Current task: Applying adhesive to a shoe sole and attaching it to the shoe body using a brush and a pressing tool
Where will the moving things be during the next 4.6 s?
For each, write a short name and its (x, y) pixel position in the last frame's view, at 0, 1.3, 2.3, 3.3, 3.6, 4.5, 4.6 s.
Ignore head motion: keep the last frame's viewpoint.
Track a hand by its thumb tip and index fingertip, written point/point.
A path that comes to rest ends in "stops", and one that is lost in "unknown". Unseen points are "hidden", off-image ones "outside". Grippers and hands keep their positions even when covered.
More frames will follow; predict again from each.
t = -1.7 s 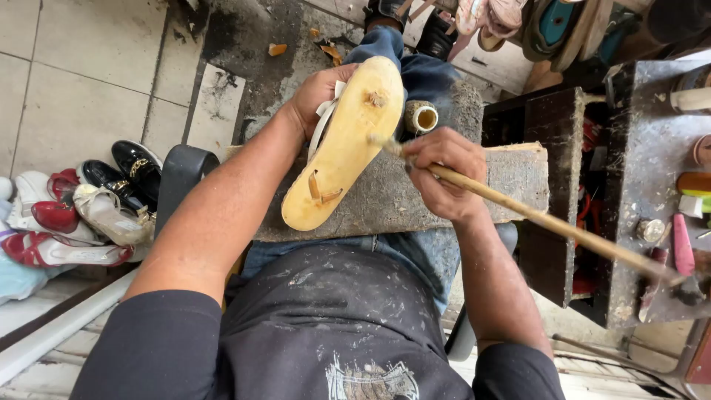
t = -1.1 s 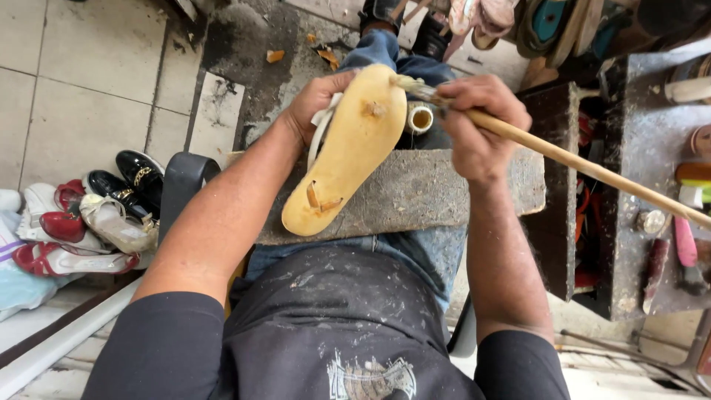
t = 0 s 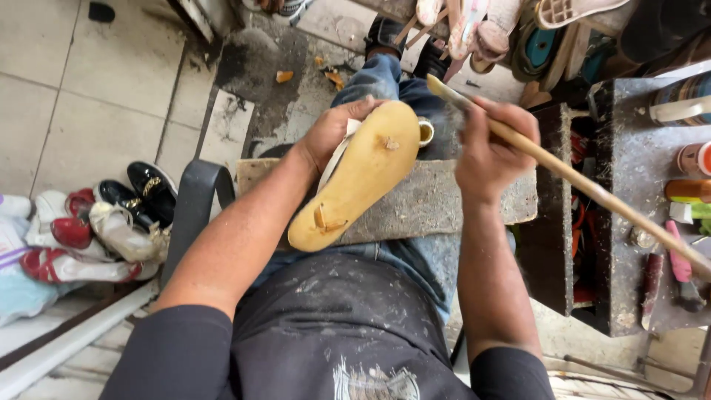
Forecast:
yellow-soled sandal with white straps: (358, 174) (316, 168) (336, 196) (423, 191) (409, 185) (397, 182) (388, 185)
long wooden-handled brush: (569, 174) (493, 236) (522, 207) (602, 152) (602, 138) (617, 165) (610, 198)
left hand: (377, 104)/(394, 108) (283, 195)/(286, 107) (321, 243)/(316, 167) (425, 257)/(403, 179) (410, 253)/(405, 169) (391, 237)/(385, 173) (379, 235)/(373, 169)
right hand: (471, 104)/(486, 114) (407, 208)/(418, 209) (444, 156)/(463, 170) (443, 182)/(483, 192) (440, 175)/(445, 183) (449, 180)/(452, 179) (517, 177)/(482, 182)

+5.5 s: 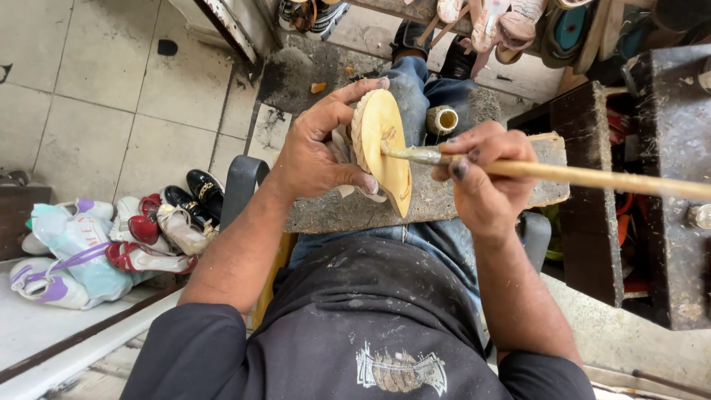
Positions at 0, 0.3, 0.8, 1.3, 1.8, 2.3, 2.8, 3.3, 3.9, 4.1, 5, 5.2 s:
yellow-soled sandal with white straps: (383, 150) (383, 156) (383, 151) (392, 154) (397, 156) (389, 155) (354, 95) outside outside outside stops
long wooden-handled brush: (550, 172) (563, 137) (558, 99) (547, 131) (582, 182) (509, 122) (502, 68) (554, 119) (601, 90) (567, 113) (565, 135) (565, 139)
pink strappy sandal with printed underside: (449, 10) (449, 10) (449, 10) (449, 10) (449, 10) (449, 10) (449, 10) (449, 10) (449, 10) (449, 10) outside (450, 2)
left hand: (372, 187)/(369, 131) (366, 195)/(370, 140) (363, 188)/(369, 136) (386, 195)/(389, 131) (386, 187)/(380, 130) (337, 87)/(374, 79) (345, 85)/(355, 49) outside outside outside (458, 3)/outside (463, 1)/outside
right hand: (462, 165)/(475, 164) (497, 131)/(505, 133) (480, 124)/(491, 121) (466, 133)/(493, 130) (524, 190)/(542, 186) (441, 218)/(416, 186) (427, 166)/(411, 133) (540, 137)/(499, 135) (507, 127)/(506, 137) (521, 131)/(505, 131) (535, 140)/(506, 141) (537, 139)/(508, 143)

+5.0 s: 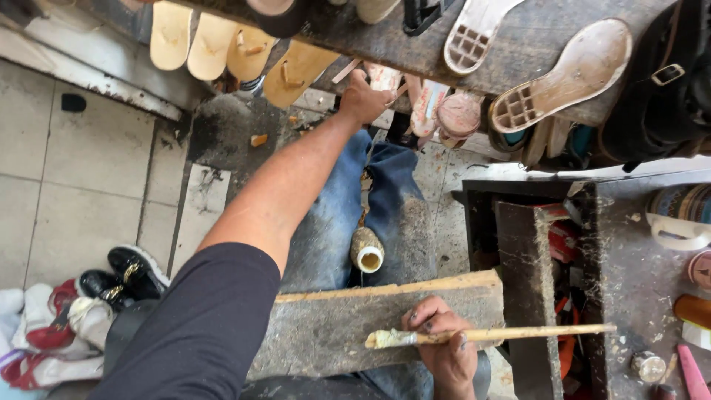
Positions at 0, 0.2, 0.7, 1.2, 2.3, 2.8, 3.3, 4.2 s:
long wooden-handled brush: (491, 334) (494, 330) (494, 330) (493, 332) (492, 329) (471, 321) outside outside
pink strappy sandal with printed underside: (383, 80) (386, 84) (381, 86) (366, 79) (361, 83) (335, 132) (238, 341) outside
left hand: (393, 93)/(366, 81) (399, 87)/(369, 78) (385, 81)/(375, 77) (361, 82)/(357, 83) (361, 103)/(343, 62) (301, 167)/(286, 117) outside/(126, 349) outside
right hand: (458, 335)/(427, 330) (462, 331)/(431, 329) (464, 335)/(434, 330) (459, 332)/(427, 329) (460, 334)/(430, 331) (416, 367)/(420, 365) outside/(401, 351) outside

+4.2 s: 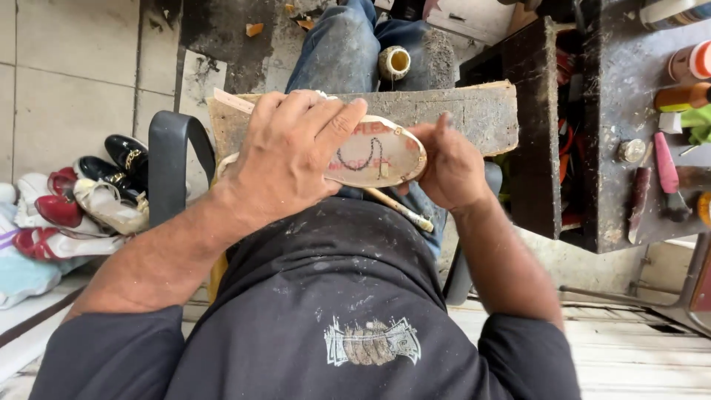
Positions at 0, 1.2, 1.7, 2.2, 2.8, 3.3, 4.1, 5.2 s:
pink strappy sandal with printed underside: (350, 153) (358, 176) (337, 118) (358, 136) (373, 139) (367, 146) (384, 161) (401, 159)
left hand: (346, 175)/(357, 103) (356, 149)/(401, 104) (319, 127)/(300, 92) (378, 155)/(377, 128) (388, 147)/(383, 123) (372, 126)/(360, 79) (393, 164)/(404, 76) (431, 95)/(412, 120)
right hand: (446, 118)/(382, 147) (399, 147)/(420, 176) (398, 163)/(406, 184) (383, 149)/(360, 176) (392, 139)/(384, 184) (396, 150)/(389, 181) (442, 95)/(433, 124) (448, 71)/(445, 119)

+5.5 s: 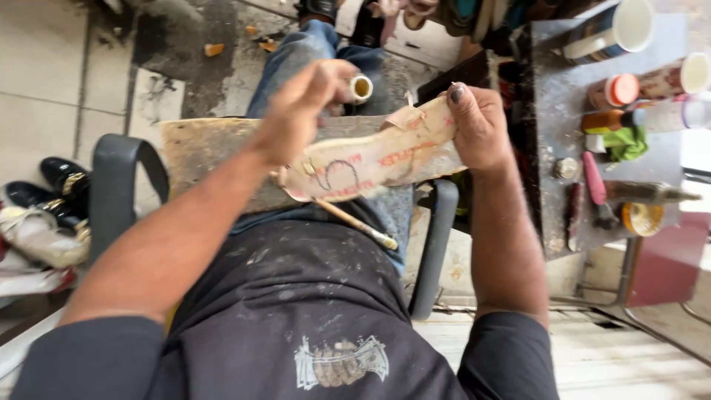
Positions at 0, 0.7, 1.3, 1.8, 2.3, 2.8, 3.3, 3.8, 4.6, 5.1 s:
pink strappy sandal with printed underside: (378, 156) (312, 169) (349, 175) (350, 180) (347, 179) (347, 179) (347, 180) (350, 194) (353, 193) (370, 195)
left hand: (321, 75)/(356, 78) (280, 79)/(327, 86) (318, 152)/(331, 132) (324, 171)/(332, 183) (274, 136)/(331, 174) (298, 152)/(323, 171) (352, 166)/(337, 158) (390, 113)/(356, 147) (372, 134)/(351, 148) (372, 184)/(377, 169)
right hand: (455, 87)/(442, 119) (387, 183)/(369, 204) (384, 157)/(359, 177) (374, 157)/(351, 178) (373, 170)/(354, 161) (369, 168)/(354, 189) (405, 175)/(360, 181) (406, 128)/(398, 158) (422, 114)/(403, 145) (478, 108)/(424, 76)

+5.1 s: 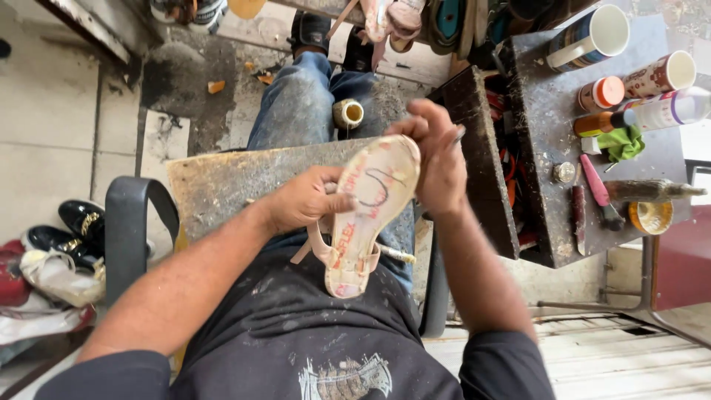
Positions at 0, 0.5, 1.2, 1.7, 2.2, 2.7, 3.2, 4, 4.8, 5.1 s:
pink strappy sandal with printed underside: (368, 217) (330, 45) (332, 4) outside stops
small crusty glue bottle: (348, 113) (348, 113) (348, 113) (348, 113) (348, 113) (348, 113) (348, 113) (402, 148) (407, 208) (398, 253)
small round bottle cap: (564, 172) (564, 172) (564, 172) (564, 172) (564, 172) (564, 172) (558, 173) (451, 168) (427, 205) (422, 255)
left hand: (369, 206)/(373, 191) (320, 32)/(304, 15) outside (326, 56)/(330, 37) (288, 166)/(297, 117) (256, 248)/(265, 204) (310, 128)/(339, 94) (400, 164)/(417, 141) (398, 226)/(420, 209) (377, 280)/(408, 252)
right hand: (462, 126)/(409, 101) (384, 127)/(411, 88) (395, 130)/(399, 132) (386, 145)/(391, 146) (381, 156)/(387, 154) (428, 198)/(435, 188) (548, 172)/(557, 168) (438, 177)/(452, 168) (423, 223)/(424, 212) (427, 277)/(426, 265)

